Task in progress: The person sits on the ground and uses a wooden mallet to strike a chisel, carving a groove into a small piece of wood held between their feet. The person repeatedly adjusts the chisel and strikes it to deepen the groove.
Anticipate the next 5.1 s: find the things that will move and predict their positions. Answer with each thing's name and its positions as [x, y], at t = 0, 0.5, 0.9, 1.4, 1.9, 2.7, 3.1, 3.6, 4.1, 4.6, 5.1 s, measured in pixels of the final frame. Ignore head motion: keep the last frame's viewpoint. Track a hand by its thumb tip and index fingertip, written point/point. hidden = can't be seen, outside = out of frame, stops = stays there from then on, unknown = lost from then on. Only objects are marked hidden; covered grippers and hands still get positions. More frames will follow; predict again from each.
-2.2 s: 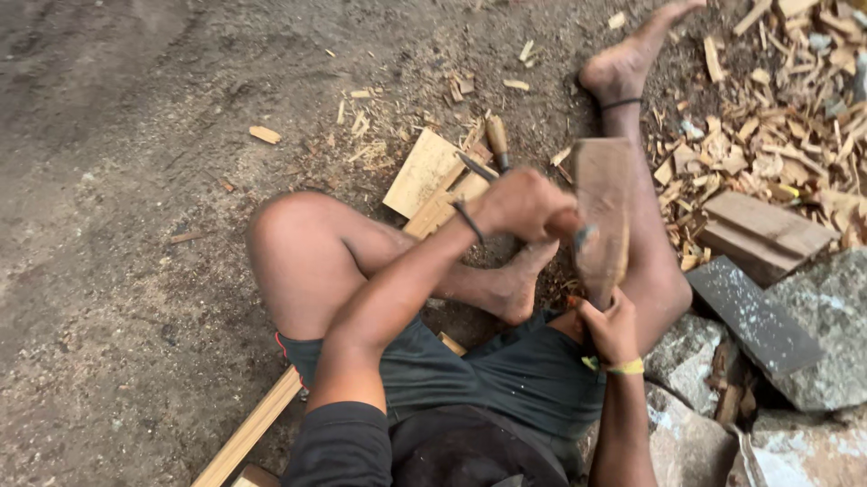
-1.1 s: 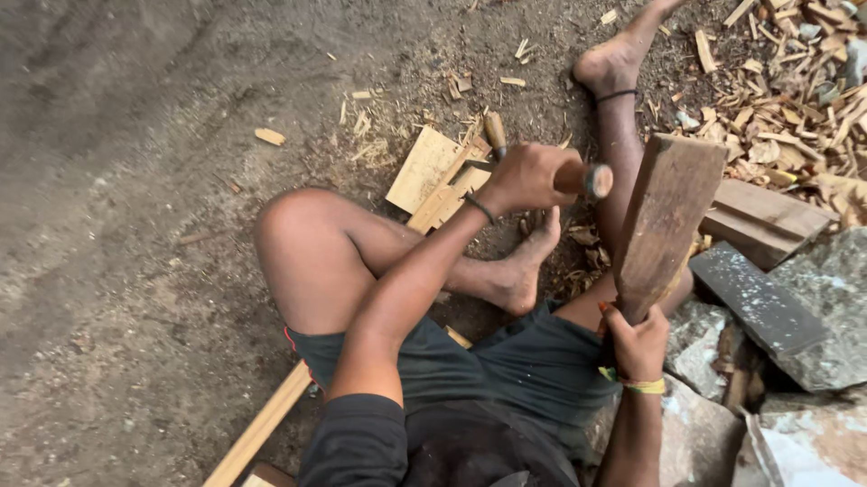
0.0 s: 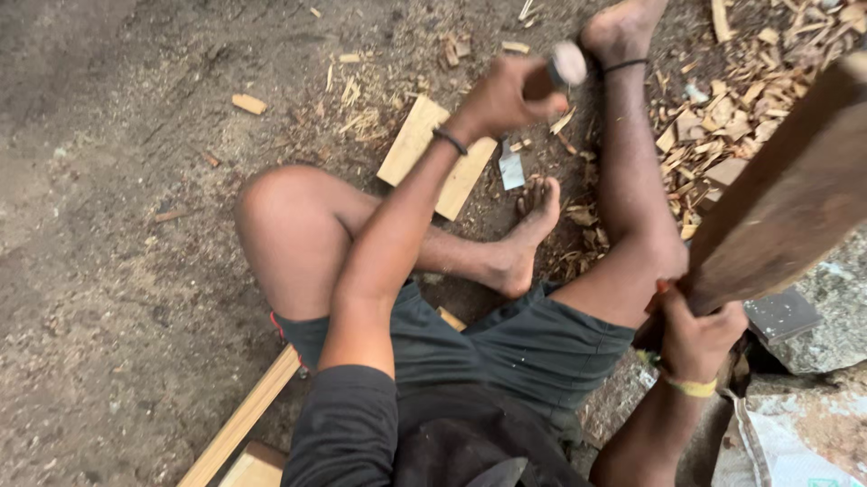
wooden mallet: [772, 216] [773, 244] [759, 244] [749, 240] [649, 189] [598, 147] [811, 201] [587, 150] [603, 154] [594, 153] [569, 156]
long chisel with dark handle and green collar: [531, 87] [505, 84] [476, 68] [540, 128] [545, 140] [505, 129] [503, 103] [485, 133] [506, 100] [509, 84] [504, 116]
left hand: [562, 100]/[550, 87] [544, 91]/[535, 80] [512, 74]/[494, 77] [562, 142]/[560, 124] [562, 161]/[554, 141] [529, 143]/[518, 122] [536, 120]/[532, 99] [506, 142]/[500, 110] [523, 124]/[511, 111] [531, 99]/[508, 107] [527, 145]/[511, 143]
right hand: [669, 284]/[672, 285] [660, 307]/[669, 308] [657, 309]/[665, 313] [647, 307]/[657, 311] [621, 251]/[661, 227] [611, 230]/[642, 212] [703, 251]/[702, 253] [603, 241]/[636, 206] [585, 239]/[591, 217] [556, 228]/[555, 229] [560, 212]/[574, 212]

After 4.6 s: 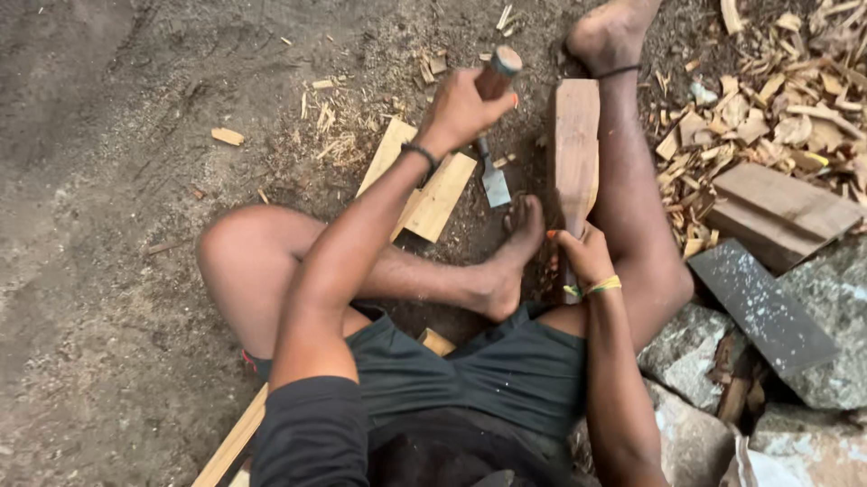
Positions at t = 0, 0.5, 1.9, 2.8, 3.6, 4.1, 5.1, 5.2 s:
wooden mallet: [577, 165] [557, 167] [544, 160] stops
long chisel with dark handle and green collar: [488, 88] [476, 129] [343, 114] [408, 111] [419, 109] [399, 107] [349, 101] [359, 104]
left hand: [512, 103]/[489, 111] [500, 162]/[487, 156] [390, 111]/[372, 102] [441, 109]/[431, 101] [451, 104]/[443, 103] [490, 151]/[481, 121] [386, 98]/[371, 90] [400, 106]/[382, 94]
right hand: [554, 234]/[554, 234] [559, 215]/[576, 214] [577, 92]/[632, 74] [631, 141]/[624, 139] [713, 143]/[701, 119] [397, 110]/[419, 68] [482, 169]/[487, 152] [449, 188]/[451, 163]

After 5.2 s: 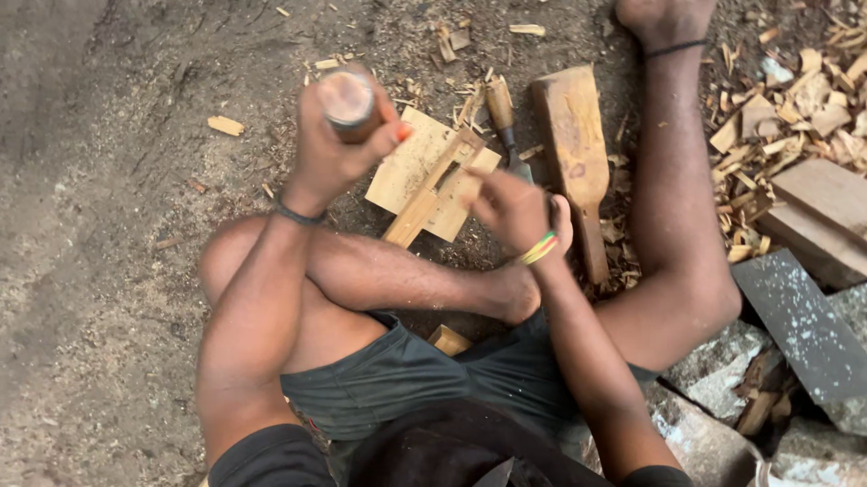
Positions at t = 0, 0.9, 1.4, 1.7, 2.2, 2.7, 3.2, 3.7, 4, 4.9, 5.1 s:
long chisel with dark handle and green collar: [355, 124] [516, 244] [677, 362] [704, 388] [824, 477] [734, 402] [737, 384] [709, 356] [667, 233] [564, 127] [623, 130]
long wooden strip with a slot: [412, 218] [412, 218] [429, 144] [395, 105] [398, 122] [430, 138] [446, 157] [439, 155] [438, 170] [455, 206] [443, 195]
left hand: [401, 126]/[382, 111] [415, 322]/[412, 253] [314, 365]/[291, 355] [293, 345]/[287, 329] [300, 347]/[278, 333] [310, 338]/[293, 323] [314, 348]/[298, 333] [320, 351]/[311, 352] [303, 364]/[300, 357] [320, 377]/[311, 369] [315, 371]/[306, 366]
right hand: [465, 199]/[467, 171] [502, 242]/[512, 221] [629, 353]/[632, 342] [648, 369]/[658, 356] [776, 433]/[772, 433] [673, 383]/[675, 382] [688, 368]/[686, 369] [661, 343]/[663, 338] [618, 241]/[622, 241] [542, 143]/[551, 138] [613, 147]/[629, 136]

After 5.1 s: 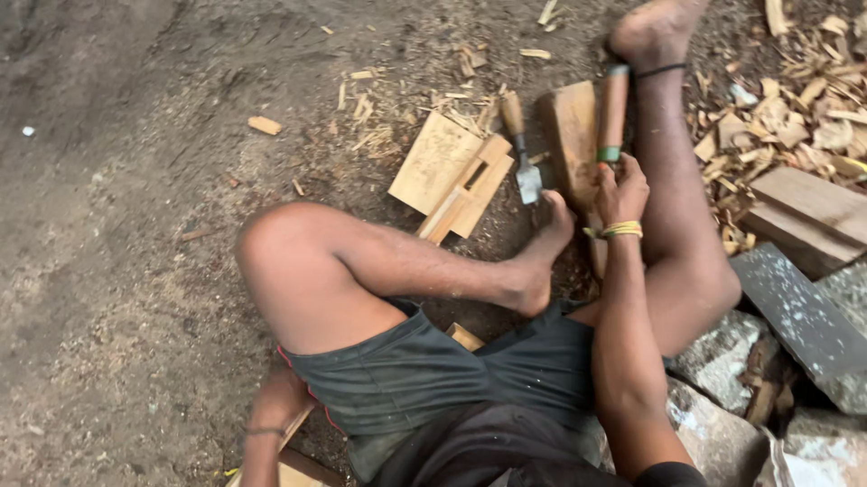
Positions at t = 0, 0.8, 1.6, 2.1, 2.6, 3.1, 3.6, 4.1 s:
wide flat chisel with light handle: [520, 146] [520, 146] [572, 176] [513, 164] [456, 115] [479, 121] [473, 122] [512, 150]
long wooden strip with a slot: [442, 216] [471, 220] stops
left hand: [314, 381]/[304, 377] [371, 167]/[351, 158] [446, 158]/[426, 112] [534, 187]/[534, 154] [499, 120]/[485, 116] [511, 124]/[493, 118] [507, 117]/[494, 118] [548, 152]/[532, 150]
right hand: [602, 163]/[615, 153] [528, 167]/[533, 164] [538, 173]/[552, 167] [494, 162]/[498, 147] [484, 176]/[487, 165] [477, 185]/[481, 181] [541, 137]/[546, 137] [614, 160]/[718, 134]

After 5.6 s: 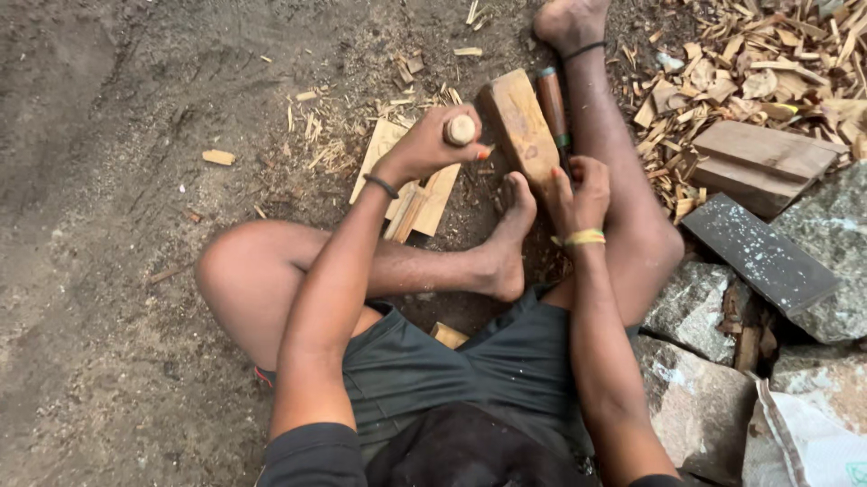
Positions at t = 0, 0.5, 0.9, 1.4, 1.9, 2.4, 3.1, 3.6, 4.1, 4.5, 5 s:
wooden mallet: [530, 139] [534, 140] [549, 141] [537, 135] [538, 129] [538, 133] [702, 211] [720, 276] [633, 160] [601, 169] [658, 191]
wide flat chisel with light handle: [458, 133] [475, 146] [497, 138] [502, 146] [508, 145] [504, 147] [497, 149] [501, 140] [502, 153] [489, 147] [494, 152]
left hand: [492, 149]/[471, 139] [496, 172]/[480, 159] [523, 158]/[503, 150] [521, 167]/[515, 142] [521, 166]/[511, 152] [513, 165]/[513, 146] [509, 167]/[501, 156] [510, 164]/[500, 154] [511, 171]/[510, 158] [506, 169]/[498, 152] [507, 173]/[500, 161]
right hand: [551, 168]/[565, 158] [530, 180]/[557, 171] [551, 196]/[553, 188] [538, 185]/[535, 192] [538, 182]/[534, 188] [537, 188]/[536, 190] [585, 246]/[630, 227] [603, 278]/[635, 255] [566, 243]/[598, 214] [550, 248]/[582, 220] [573, 260]/[617, 229]

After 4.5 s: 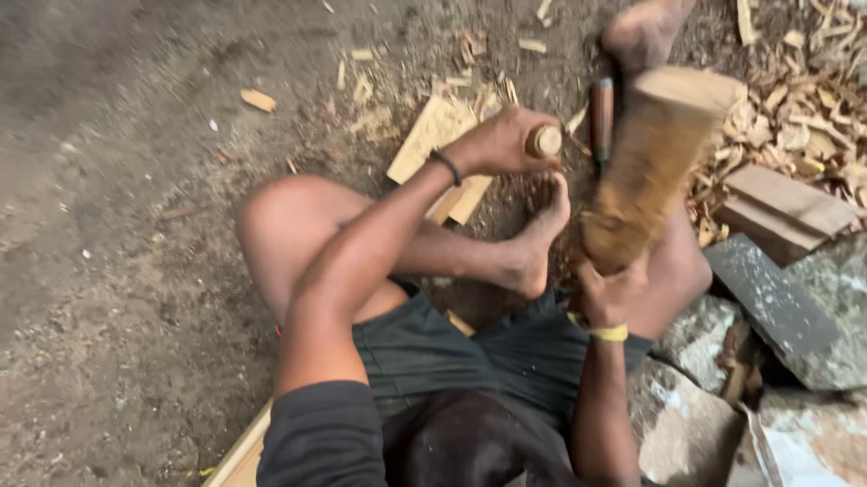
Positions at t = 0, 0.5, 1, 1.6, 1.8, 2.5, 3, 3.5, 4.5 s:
wooden mallet: [648, 183] [695, 213] [686, 206] [588, 185] [620, 178] [594, 163] [583, 172] [772, 288] [726, 220]
wide flat chisel with light handle: [542, 142] [542, 149] [546, 152] [535, 158] [531, 160] [509, 144] [499, 142] [480, 96] [552, 134]
left hand: [555, 167]/[548, 149] [551, 171]/[546, 159] [552, 171]/[551, 160] [542, 183]/[539, 167] [542, 176]/[539, 162] [525, 172]/[520, 156] [513, 170]/[507, 147] [518, 111]/[499, 104] [564, 155]/[555, 142]
right hand: [581, 251]/[617, 229] [599, 266]/[646, 243] [594, 267]/[640, 242] [581, 257]/[618, 240] [580, 251]/[626, 223] [593, 249]/[635, 214] [582, 268]/[630, 230] [637, 275]/[664, 267] [610, 262]/[640, 256]

